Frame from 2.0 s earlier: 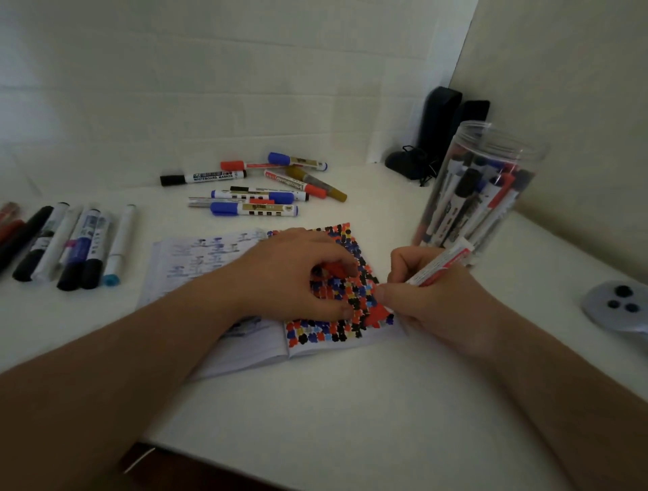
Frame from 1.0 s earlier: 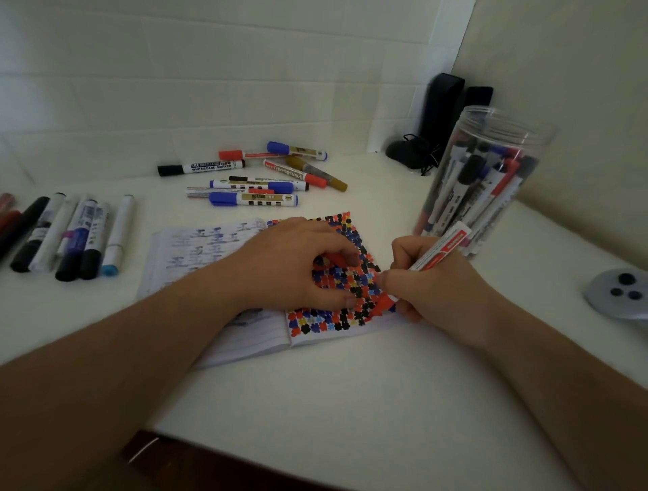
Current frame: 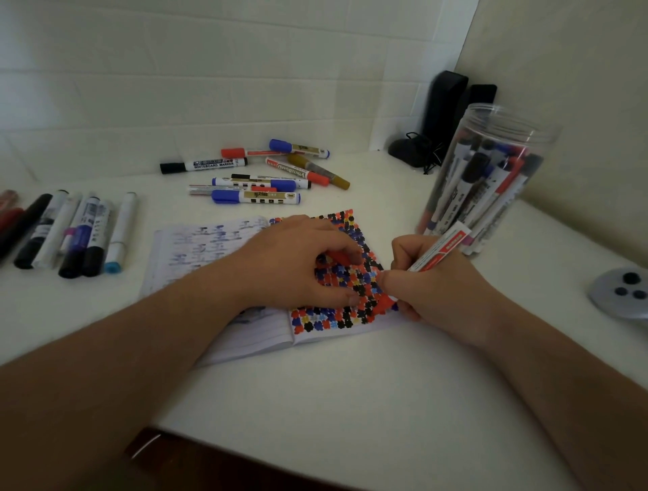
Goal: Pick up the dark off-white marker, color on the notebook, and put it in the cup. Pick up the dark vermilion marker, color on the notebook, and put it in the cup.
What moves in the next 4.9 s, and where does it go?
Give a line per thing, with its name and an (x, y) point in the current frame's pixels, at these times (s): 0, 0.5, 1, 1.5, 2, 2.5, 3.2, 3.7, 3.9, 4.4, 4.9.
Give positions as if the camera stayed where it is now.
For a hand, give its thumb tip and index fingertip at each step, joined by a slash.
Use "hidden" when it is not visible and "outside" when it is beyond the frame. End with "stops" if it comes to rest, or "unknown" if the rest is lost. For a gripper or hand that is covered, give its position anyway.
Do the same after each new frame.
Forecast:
white marker with red cap: (427, 261) (442, 234) (404, 232) (367, 235) (417, 210) (549, 63) hidden hidden hidden hidden hidden
white marker with blue cap: (256, 197) (256, 197) (256, 197) (256, 197) (256, 197) (256, 197) (256, 197) (256, 197) (262, 197) (336, 199) (343, 235)
left hand: (364, 297)/(363, 257) (331, 231)/(342, 230) (332, 226)/(345, 233) (330, 222)/(332, 231) (351, 245)/(363, 237) (348, 245)/(359, 239) (342, 235)/(342, 235) (269, 203)/(277, 191) (251, 193)/(246, 185) (328, 204)/(336, 192) (318, 232)/(320, 220)
right hand: (381, 279)/(413, 281) (416, 223)/(417, 235) (437, 215)/(386, 226) (395, 226)/(384, 238) (438, 184)/(459, 163) (569, 25)/outside (489, 98)/(481, 150) (332, 221)/(331, 206) (328, 228)/(324, 224) (328, 207)/(336, 154) (322, 233)/(331, 236)

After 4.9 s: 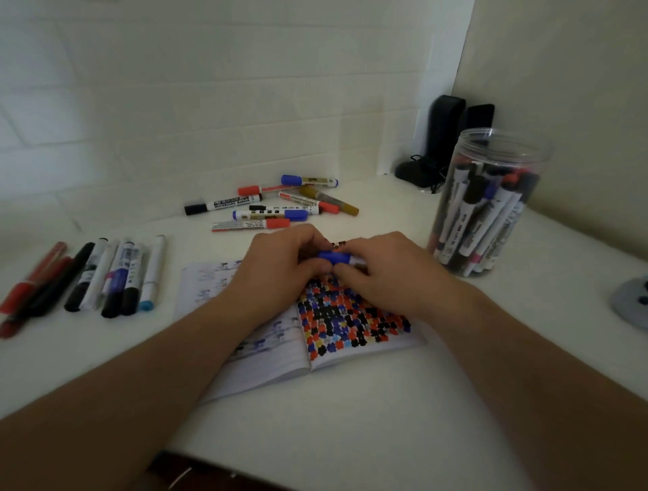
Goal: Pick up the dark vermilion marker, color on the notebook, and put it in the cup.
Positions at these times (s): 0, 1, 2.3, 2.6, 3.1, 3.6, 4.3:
white marker with blue cap: (352, 261) (359, 268) (436, 283) stops
left hand: (329, 261)/(330, 249) (331, 270)/(334, 260) (356, 327)/(362, 284) stops
right hand: (332, 261)/(341, 263) (331, 284)/(340, 257) (387, 298)/(419, 306) (391, 297)/(424, 305) (397, 300)/(431, 304) (393, 302)/(430, 305) (392, 303)/(428, 307)

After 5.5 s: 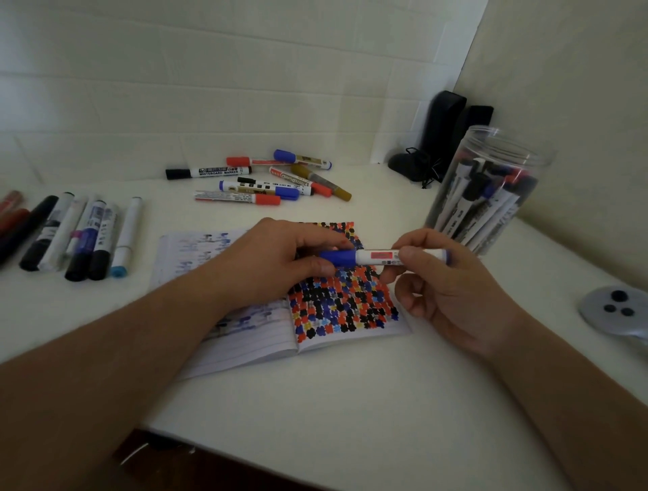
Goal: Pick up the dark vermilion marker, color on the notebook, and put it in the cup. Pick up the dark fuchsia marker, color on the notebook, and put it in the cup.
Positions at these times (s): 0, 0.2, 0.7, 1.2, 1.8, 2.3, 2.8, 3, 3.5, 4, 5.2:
white marker with blue cap: (383, 257) (377, 254) (380, 250) (635, 47) (530, 124) (518, 139) hidden hidden hidden hidden hidden
red whiteboard marker: (238, 197) (238, 197) (238, 197) (238, 197) (238, 197) (238, 197) (238, 197) (238, 197) (238, 197) (238, 197) (340, 200)
left hand: (331, 267)/(354, 240) (327, 262)/(350, 234) (338, 266)/(355, 231) (348, 260)/(347, 237) (345, 259)/(347, 240) (354, 261)/(348, 247) (353, 261)/(348, 251) (350, 259)/(349, 250) (346, 259)/(348, 247) (312, 225)/(322, 223) (319, 216)/(326, 212)
right hand: (398, 251)/(393, 253) (401, 249)/(388, 253) (404, 239)/(405, 242) outside (537, 101)/(555, 75) (500, 120)/(526, 118) (503, 102)/(511, 172) (488, 116)/(481, 189) (472, 119)/(481, 188) (416, 149)/(405, 166) (336, 202)/(327, 182)

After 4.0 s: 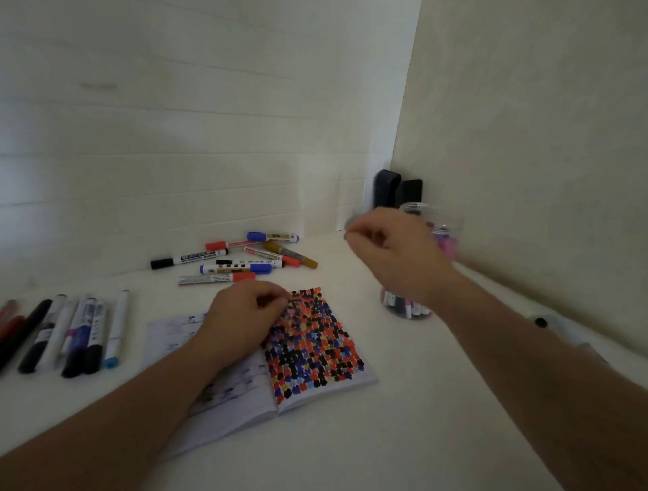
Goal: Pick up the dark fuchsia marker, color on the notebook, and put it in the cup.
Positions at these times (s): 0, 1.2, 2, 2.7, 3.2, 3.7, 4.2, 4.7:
red whiteboard marker: (217, 278) (305, 271) (295, 312) (378, 302) (396, 325) stops
left hand: (283, 296)/(291, 293) (287, 289)/(293, 284) (290, 306)/(287, 313) (312, 348)/(319, 333) (303, 342)/(325, 345) (318, 362)/(329, 346) stops
right hand: (352, 232)/(347, 244) (299, 277)/(291, 261) (286, 316)/(290, 311) (347, 312)/(353, 317) (353, 345)/(377, 344) (361, 344)/(382, 346) stops

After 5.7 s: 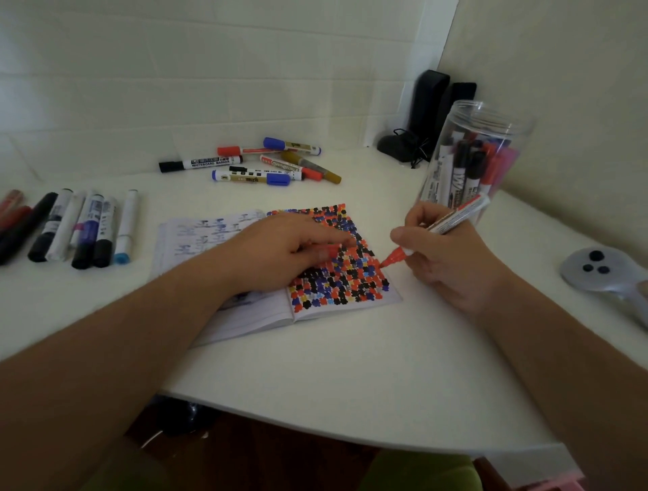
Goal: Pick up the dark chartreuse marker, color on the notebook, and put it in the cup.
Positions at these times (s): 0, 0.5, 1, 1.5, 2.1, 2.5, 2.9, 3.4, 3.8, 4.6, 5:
red whiteboard marker: (437, 229) (382, 233) (365, 231) (387, 251) (571, 3) (502, 67) (486, 110) hidden hidden hidden hidden
white marker with blue cap: (251, 177) (251, 177) (251, 177) (251, 177) (251, 177) (251, 177) (251, 177) (251, 177) (251, 177) (276, 180) (264, 188)
left hand: (330, 250)/(355, 236) (320, 231)/(339, 226) (323, 233)/(335, 212) (337, 241)/(338, 215) (329, 207)/(322, 201) (329, 207)/(325, 202) (327, 206)/(325, 203) (325, 209)/(326, 209) (321, 217)/(316, 217) (287, 170)/(272, 181) (275, 163)/(268, 161)
right hand: (387, 236)/(413, 241) (404, 215)/(372, 227) (384, 224)/(383, 232) (395, 251)/(404, 246) (546, 38)/outside (493, 77)/outside (476, 94)/(476, 101) (466, 95)/(482, 128) (450, 114)/(449, 120) (321, 209)/(315, 208) (326, 205)/(318, 206)

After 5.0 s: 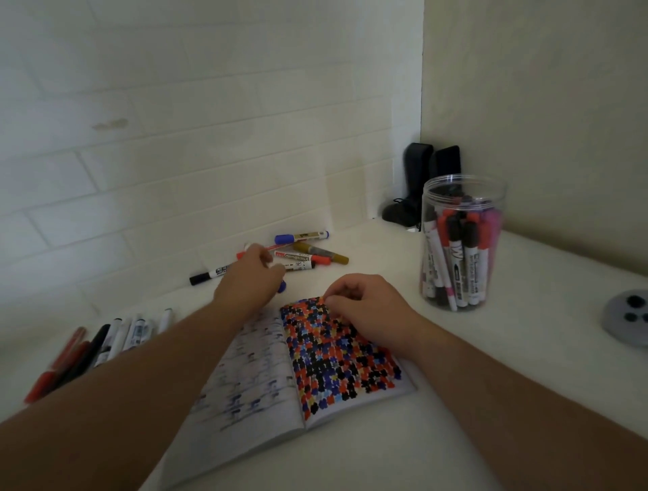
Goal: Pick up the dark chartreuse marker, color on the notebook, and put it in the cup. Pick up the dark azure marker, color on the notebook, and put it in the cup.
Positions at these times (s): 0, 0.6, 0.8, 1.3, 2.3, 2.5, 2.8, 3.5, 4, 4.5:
white marker with blue cap: (275, 285) (311, 307) (328, 309) (336, 321) (409, 258) (429, 314) (435, 326) stops
left hand: (281, 262)/(275, 262) (315, 302)/(305, 301) (309, 307)/(307, 301) (315, 324)/(314, 315) (336, 344)/(347, 330) (342, 351)/(352, 331) stops
right hand: (328, 297)/(320, 299) (325, 307)/(312, 289) (334, 311)/(318, 292) (317, 325)/(325, 316) (397, 296)/(386, 258) (395, 314)/(408, 321) (405, 334)/(435, 335) (408, 340)/(430, 341) stops

